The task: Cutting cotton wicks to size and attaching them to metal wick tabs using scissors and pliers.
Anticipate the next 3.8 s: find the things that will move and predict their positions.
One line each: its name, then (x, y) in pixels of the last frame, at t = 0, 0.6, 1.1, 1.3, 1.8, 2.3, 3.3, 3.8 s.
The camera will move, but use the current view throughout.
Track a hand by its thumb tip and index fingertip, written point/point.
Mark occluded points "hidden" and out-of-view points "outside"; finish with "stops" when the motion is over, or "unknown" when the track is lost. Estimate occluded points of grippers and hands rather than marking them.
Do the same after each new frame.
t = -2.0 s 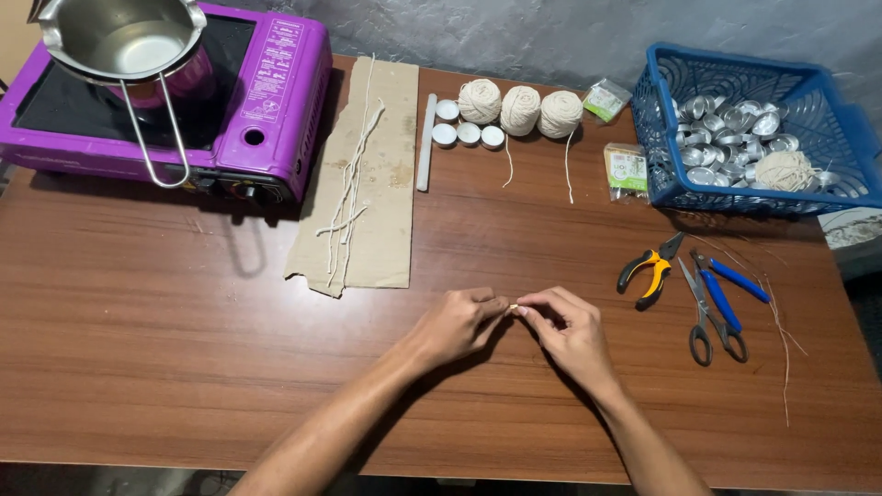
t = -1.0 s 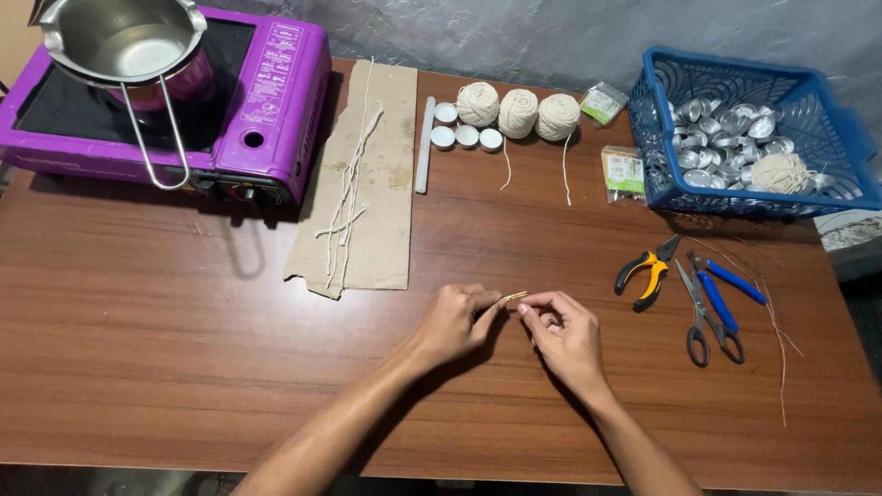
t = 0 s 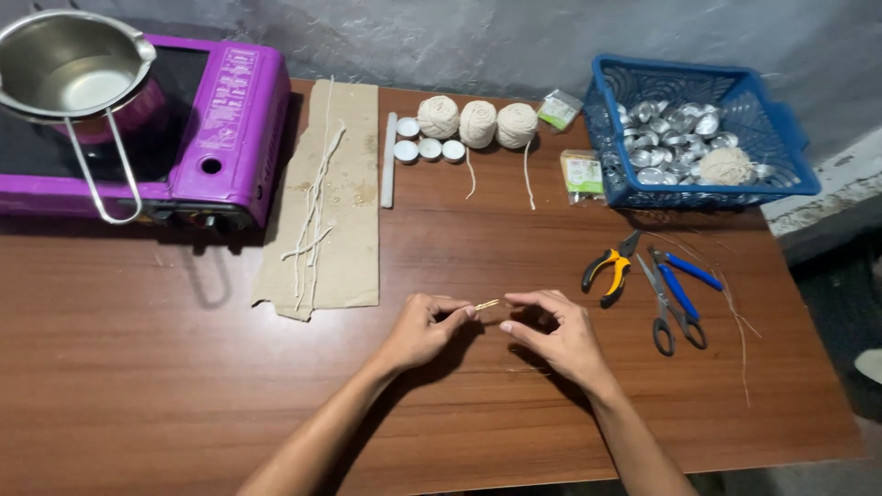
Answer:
blue-handled wire cutters: (679, 277) (679, 277) (680, 275) (676, 269) (600, 319) (537, 322) stops
right hand: (506, 325)/(506, 297) (668, 329)/(682, 325) (685, 293)/(698, 266) (672, 292)/(691, 256) (607, 338)/(588, 293) (547, 339)/(533, 309) (546, 336)/(534, 311) (540, 336)/(534, 312)

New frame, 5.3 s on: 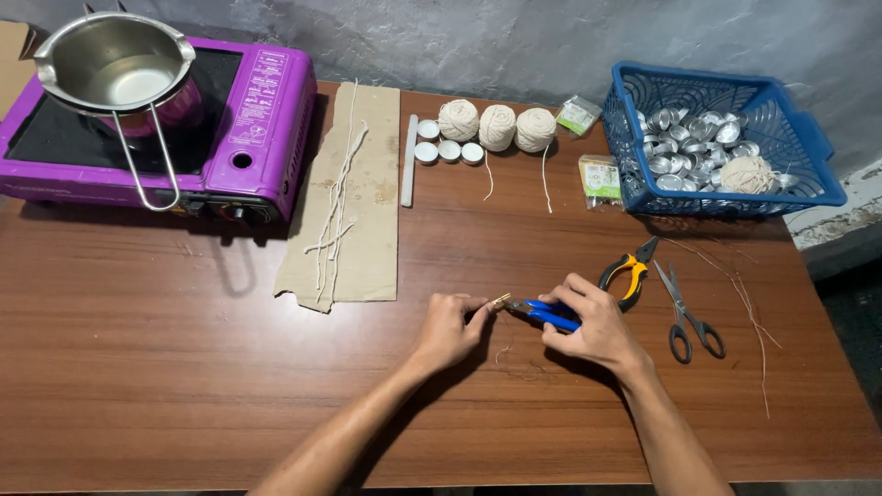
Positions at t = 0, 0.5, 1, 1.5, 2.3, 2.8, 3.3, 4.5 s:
blue-handled wire cutters: (544, 313) (545, 314) (540, 314) (546, 313) (565, 298) (730, 281) (718, 292) (723, 304)
thin copper wire offcut: (515, 362) (519, 366) (513, 366) (517, 362) (552, 319) (552, 319) (552, 319) (662, 251)
right hand: (545, 327)/(546, 305) (545, 327)/(548, 309) (541, 328)/(547, 309) (548, 332)/(548, 306) (566, 311)/(572, 294) (715, 288)/(725, 278) (708, 301)/(729, 291) (647, 249)/(643, 248)

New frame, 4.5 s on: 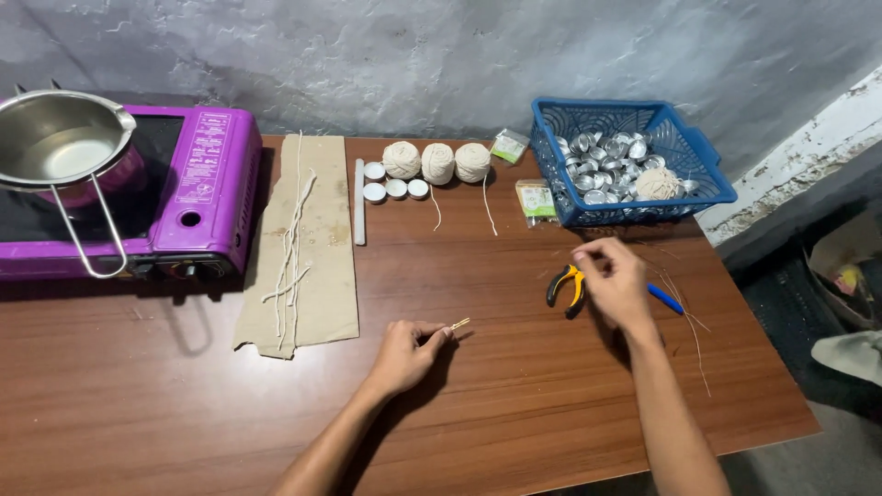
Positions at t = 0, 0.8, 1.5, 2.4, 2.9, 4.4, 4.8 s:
yellow and black needle-nose pliers: (569, 280) (571, 277) (610, 277) (485, 323) (479, 326) stops
right hand: (579, 257)/(575, 257) (558, 285)/(586, 285) (625, 293)/(608, 290) (490, 341)/(472, 331) (486, 344)/(473, 344) (482, 342)/(484, 358) (482, 343)/(492, 362)

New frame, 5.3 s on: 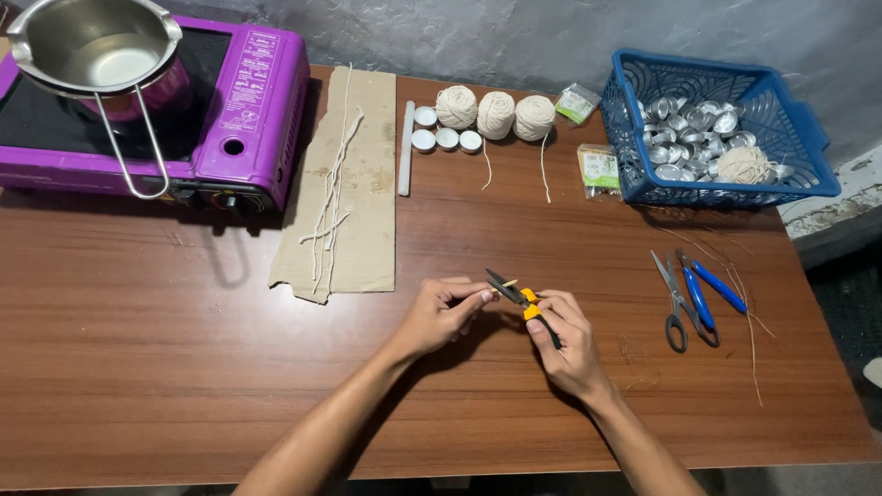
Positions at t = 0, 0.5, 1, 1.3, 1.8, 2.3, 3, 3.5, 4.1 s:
yellow and black needle-nose pliers: (529, 303) (530, 302) (525, 305) (517, 296) (516, 297) (536, 290) (553, 282) stops
left hand: (492, 293)/(500, 300) (490, 297)/(503, 285) (490, 295)/(501, 290) (482, 287)/(490, 282) (480, 283)/(487, 276) (484, 293)/(493, 281) (477, 288)/(486, 282) (482, 292)/(490, 302) (481, 301)/(491, 297)
right hand: (530, 318)/(528, 332) (531, 317)/(529, 333) (530, 317)/(531, 334) (521, 311)/(529, 290) (528, 325)/(521, 315) (544, 327)/(533, 285) (547, 301)/(555, 265) (667, 342)/(665, 321) (528, 304)/(528, 280)

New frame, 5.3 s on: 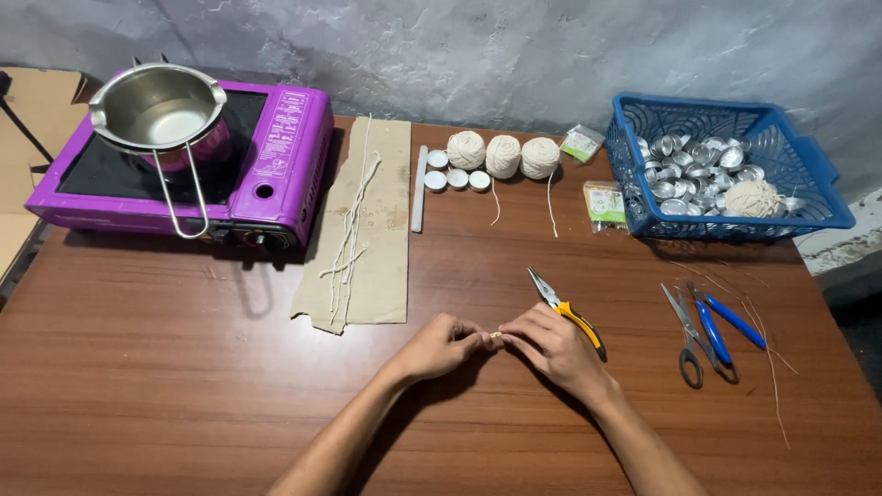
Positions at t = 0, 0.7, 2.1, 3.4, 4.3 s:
yellow and black needle-nose pliers: (564, 310) (559, 312) (579, 304) (543, 344) (542, 346)
left hand: (490, 337)/(495, 346) (474, 324)/(475, 341) (467, 331)/(469, 348) (472, 341)/(475, 365) (472, 342)/(475, 366)
right hand: (504, 336)/(498, 332) (548, 337)/(580, 327) (565, 321)/(563, 310) (536, 368)/(553, 354) (536, 367)/(554, 356)

